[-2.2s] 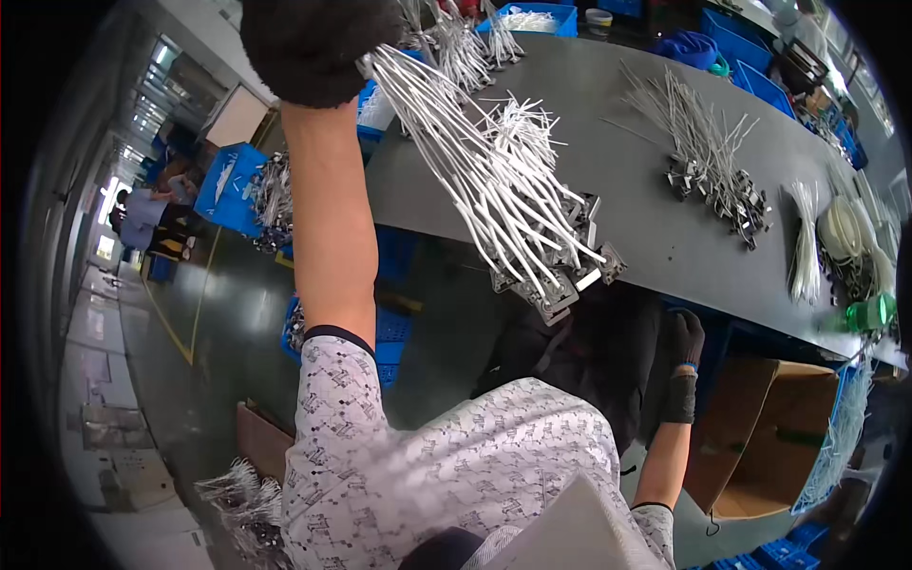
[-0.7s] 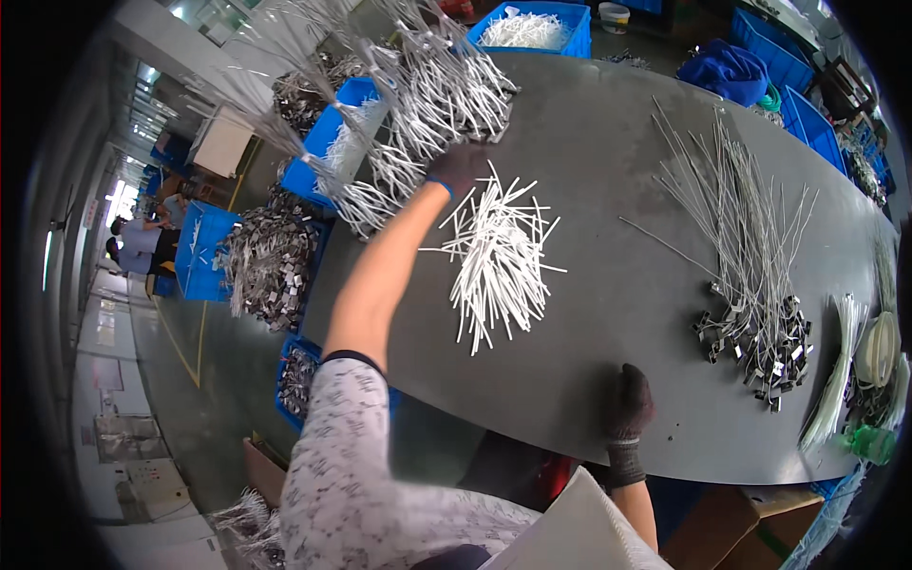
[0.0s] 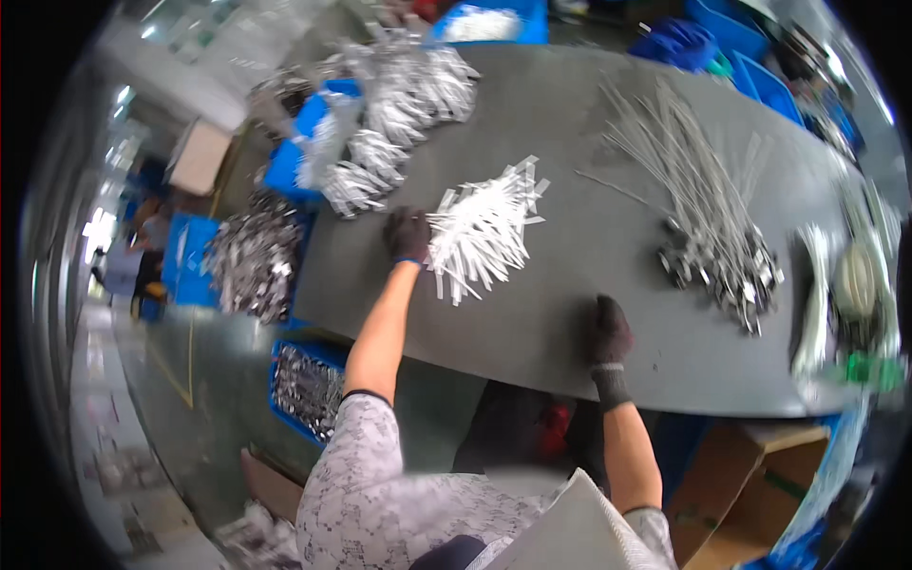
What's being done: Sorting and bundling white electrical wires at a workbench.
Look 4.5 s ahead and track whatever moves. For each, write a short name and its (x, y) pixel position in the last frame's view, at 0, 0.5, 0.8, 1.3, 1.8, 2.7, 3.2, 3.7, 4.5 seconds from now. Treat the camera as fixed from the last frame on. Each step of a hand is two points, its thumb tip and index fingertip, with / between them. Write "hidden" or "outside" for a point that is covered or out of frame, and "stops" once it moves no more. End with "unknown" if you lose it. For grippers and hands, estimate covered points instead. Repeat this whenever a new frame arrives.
thin wire with metal bracket: hidden hidden hidden (702, 410) (639, 403) (623, 453) (618, 452) (631, 450) (705, 352)
short white sleeve tube: hidden hidden hidden hidden (616, 305) (597, 285) (583, 284) (603, 284) (665, 388)
left hand: (421, 214)/(417, 211) (451, 264)/(433, 258) (476, 287)/(462, 288) (484, 288)/(486, 290) (636, 323)/(638, 325) (609, 316)/(610, 317) (599, 314)/(604, 317) (618, 313)/(623, 311) (654, 415)/(655, 409)
right hand: (596, 308)/(600, 299) (688, 332)/(696, 319) (740, 330)/(746, 325) (642, 471)/(648, 466) (630, 478)/(630, 474) (625, 497)/(626, 491) (622, 496)/(622, 489) (622, 497)/(623, 493) (673, 403)/(661, 391)

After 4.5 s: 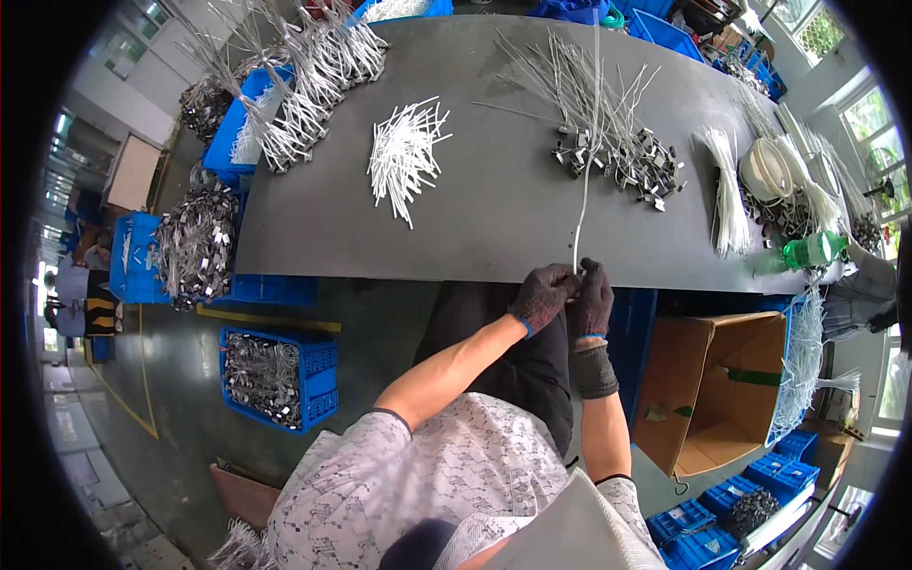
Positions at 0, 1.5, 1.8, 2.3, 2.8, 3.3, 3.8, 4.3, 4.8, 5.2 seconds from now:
thin wire with metal bracket: (587, 171) (528, 141) stops
thin wire with metal bracket: hidden (580, 225) (558, 230) (559, 220) (540, 286) (553, 270) (534, 262) (535, 148) (509, 138) (509, 138)
short white sleeve tube: (577, 242) (531, 196) stops
short white sleeve tube: hidden hidden hidden hidden (498, 185) (510, 161) (504, 175) (555, 238) (516, 192) (516, 192)
left hand: (577, 279)/(579, 278) (412, 217)/(408, 219) (415, 220)/(407, 223) (425, 227)/(421, 231) (528, 204)/(529, 205) (524, 186)/(524, 187) (514, 172)/(518, 177) (573, 267)/(573, 264) (475, 201)/(463, 209) (436, 216)/(425, 218)
right hand: (594, 267)/(581, 263) (566, 246)/(580, 244) (524, 275)/(542, 285) (578, 301)/(575, 301) (579, 374)/(585, 370) (587, 358)/(588, 353) (574, 372)/(580, 368) (601, 251)/(569, 245) (631, 203)/(640, 191) (636, 253)/(625, 257)

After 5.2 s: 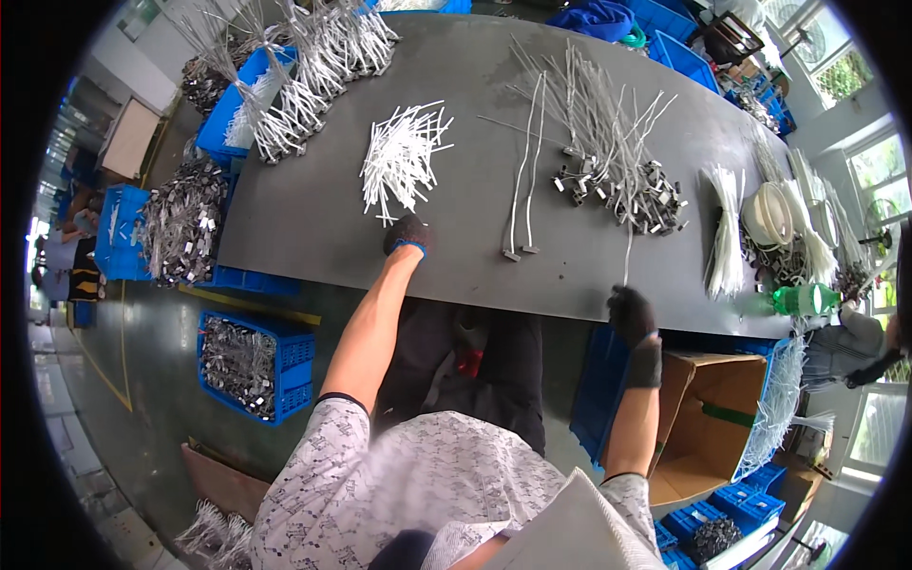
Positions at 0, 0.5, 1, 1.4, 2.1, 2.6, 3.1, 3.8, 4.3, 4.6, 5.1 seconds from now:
thin wire with metal bracket: (630, 235) (600, 336) (559, 322) (565, 341) (566, 193) (519, 164) stops
thin wire with metal bracket: hidden hidden hidden hidden hidden hidden (617, 286) (545, 312) (551, 314) (560, 251) (542, 181)
short white sleeve tube: hidden (486, 225) (509, 184) (527, 200) (556, 272) (510, 226) (510, 226) (510, 226) (510, 226) (510, 226) hidden
short white sleeve tube: hidden hidden hidden hidden hidden hidden hidden (491, 168) (540, 215) (562, 268) (541, 241)
left hand: (427, 227)/(415, 227) (504, 243)/(503, 245) (526, 207)/(529, 207) (542, 228)/(544, 232) (563, 303)/(564, 303) (446, 220)/(434, 232) (420, 233)/(413, 235) (514, 194)/(518, 198) (551, 248)/(548, 254) (568, 282)/(556, 292) (548, 259)/(548, 271)
right hand: (627, 288)/(615, 290) (560, 431)/(558, 428) (560, 406)/(560, 407) (559, 421)/(558, 416) (574, 292)/(564, 286) (628, 232)/(636, 222) (590, 369)/(601, 353) (568, 408)/(568, 405) (562, 414)/(561, 410) (562, 376)/(561, 369) (587, 269)/(592, 258)

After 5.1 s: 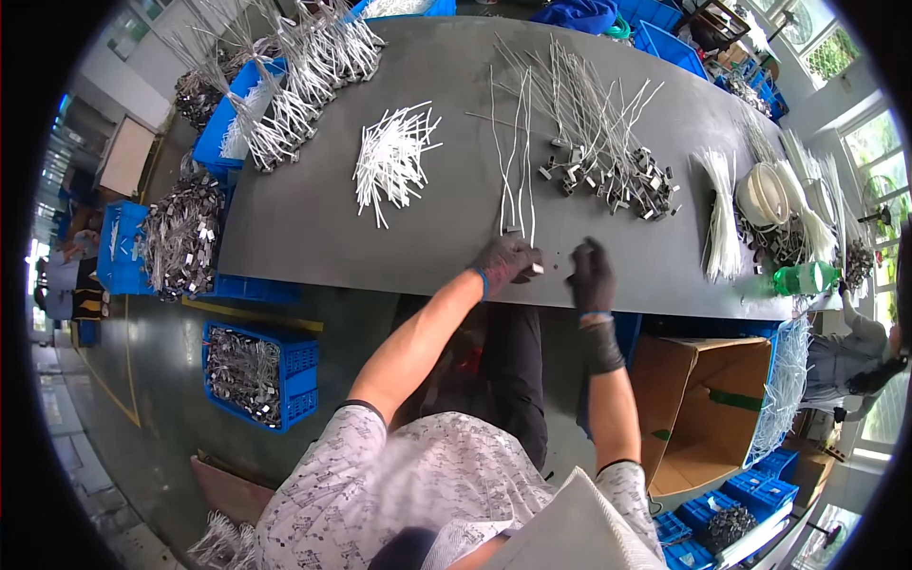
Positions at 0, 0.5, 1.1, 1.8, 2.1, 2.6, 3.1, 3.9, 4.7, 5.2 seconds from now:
thin wire with metal bracket: (529, 171) (520, 154) stops
thin wire with metal bracket: hidden hidden (625, 248) (549, 275) (544, 294) (534, 297) (530, 298) (553, 186) (515, 182) (515, 182)
thin wire with metal bracket: hidden hidden hidden hidden hidden hidden hidden hidden (617, 189) (619, 269)
short white sleeve tube: (533, 232) (521, 214) stops
short white sleeve tube: hidden hidden hidden (490, 184) (472, 193) (459, 176) (464, 164) (547, 259) (497, 242) (497, 242)
left hand: (541, 249)/(541, 262) (377, 214)/(363, 221) (382, 222)/(376, 219) (522, 205)/(525, 204) (498, 195)/(503, 198) (493, 189)/(497, 189) (489, 187)/(491, 186) (553, 287)/(550, 289) (393, 221)/(385, 222) (415, 228)/(412, 236)
right hand: (581, 257)/(585, 247) (633, 224)/(645, 225) (607, 333)/(610, 329) (569, 380)/(570, 376) (568, 401)/(569, 398) (563, 400)/(563, 397) (563, 401)/(564, 398) (560, 280)/(544, 277) (612, 249)/(620, 242) (575, 375)/(575, 376)

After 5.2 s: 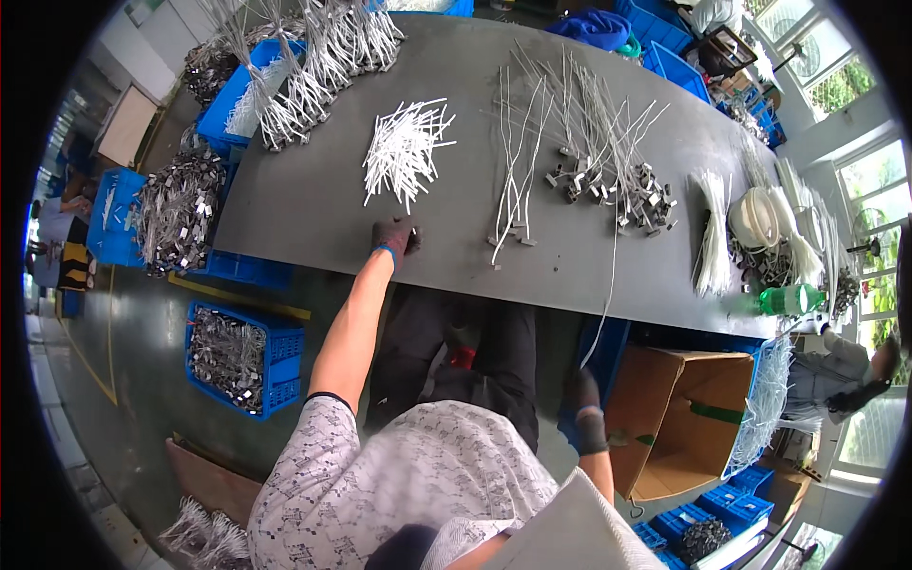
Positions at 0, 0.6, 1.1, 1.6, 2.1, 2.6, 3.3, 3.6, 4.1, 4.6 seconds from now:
thin wire with metal bracket: (613, 278) (551, 294) (555, 296) (560, 299) (548, 301) (550, 297) (532, 184) (508, 180) stops
thin wire with metal bracket: hidden hidden hidden hidden hidden hidden hidden hidden (622, 201) (583, 330)
short white sleeve tube: hidden (495, 169) (501, 156) (497, 170) (490, 168) (518, 190) (533, 248) (518, 244) (497, 237) (497, 237)
left hand: (419, 220)/(416, 228) (519, 191)/(521, 193) (521, 183)/(521, 182) (523, 191)/(526, 196) (508, 188)/(511, 191) (534, 206)/(535, 216) (545, 273)/(547, 277) (513, 225)/(502, 232) (414, 194)/(398, 191) (420, 218)/(417, 217)
right hand: (564, 378)/(564, 378) (556, 406)/(557, 407) (547, 413)/(548, 412) (545, 412)/(547, 410) (549, 417)/(549, 417) (554, 404)/(553, 404) (569, 271)/(547, 269) (607, 229)/(619, 221) (613, 249)/(624, 250) (563, 425)/(566, 423)

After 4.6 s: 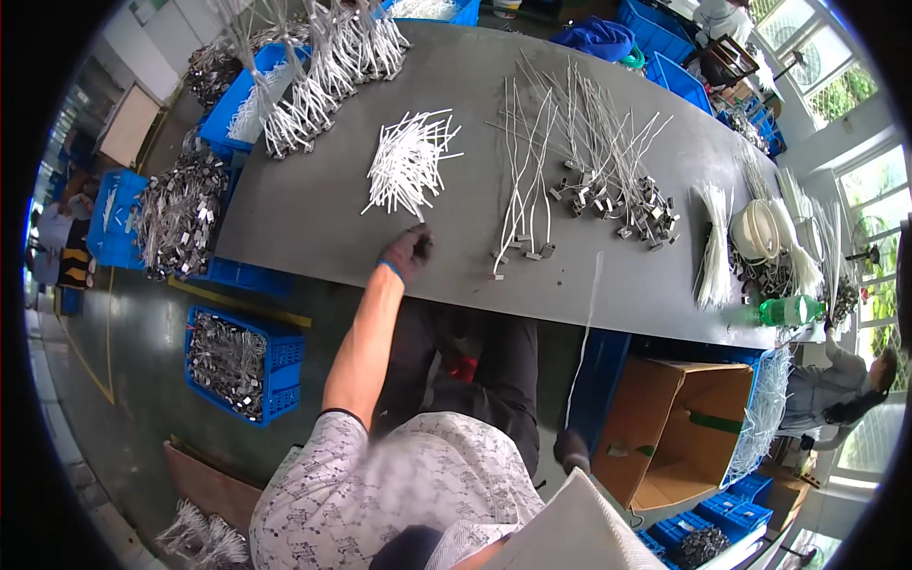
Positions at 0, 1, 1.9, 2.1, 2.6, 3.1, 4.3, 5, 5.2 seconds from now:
thin wire with metal bracket: (584, 342) (551, 319) (541, 163) (535, 181) stops
thin wire with metal bracket: hidden hidden hidden hidden (583, 190) (584, 320) (574, 244) (556, 216) (520, 199)
short white sleeve tube: (419, 214) (528, 205) (529, 220) (512, 241) stops
short white sleeve tube: hidden hidden hidden hidden hidden (456, 218) (581, 282) (564, 293) (547, 297)
left hand: (425, 230)/(422, 229) (545, 240)/(545, 242) (496, 230)/(489, 233) (392, 202)/(377, 194) (376, 205)/(365, 207) (451, 238)/(452, 236) (580, 316)/(577, 318) (571, 307)/(574, 310) (553, 307)/(561, 308)
right hand: (563, 436)/(567, 434) (560, 416)/(562, 419) (537, 240)/(543, 229) (552, 214)/(560, 203) (579, 245)/(584, 253) (569, 426)/(572, 422) (557, 371)/(561, 358) (594, 331)/(575, 316) (586, 324)/(566, 309)

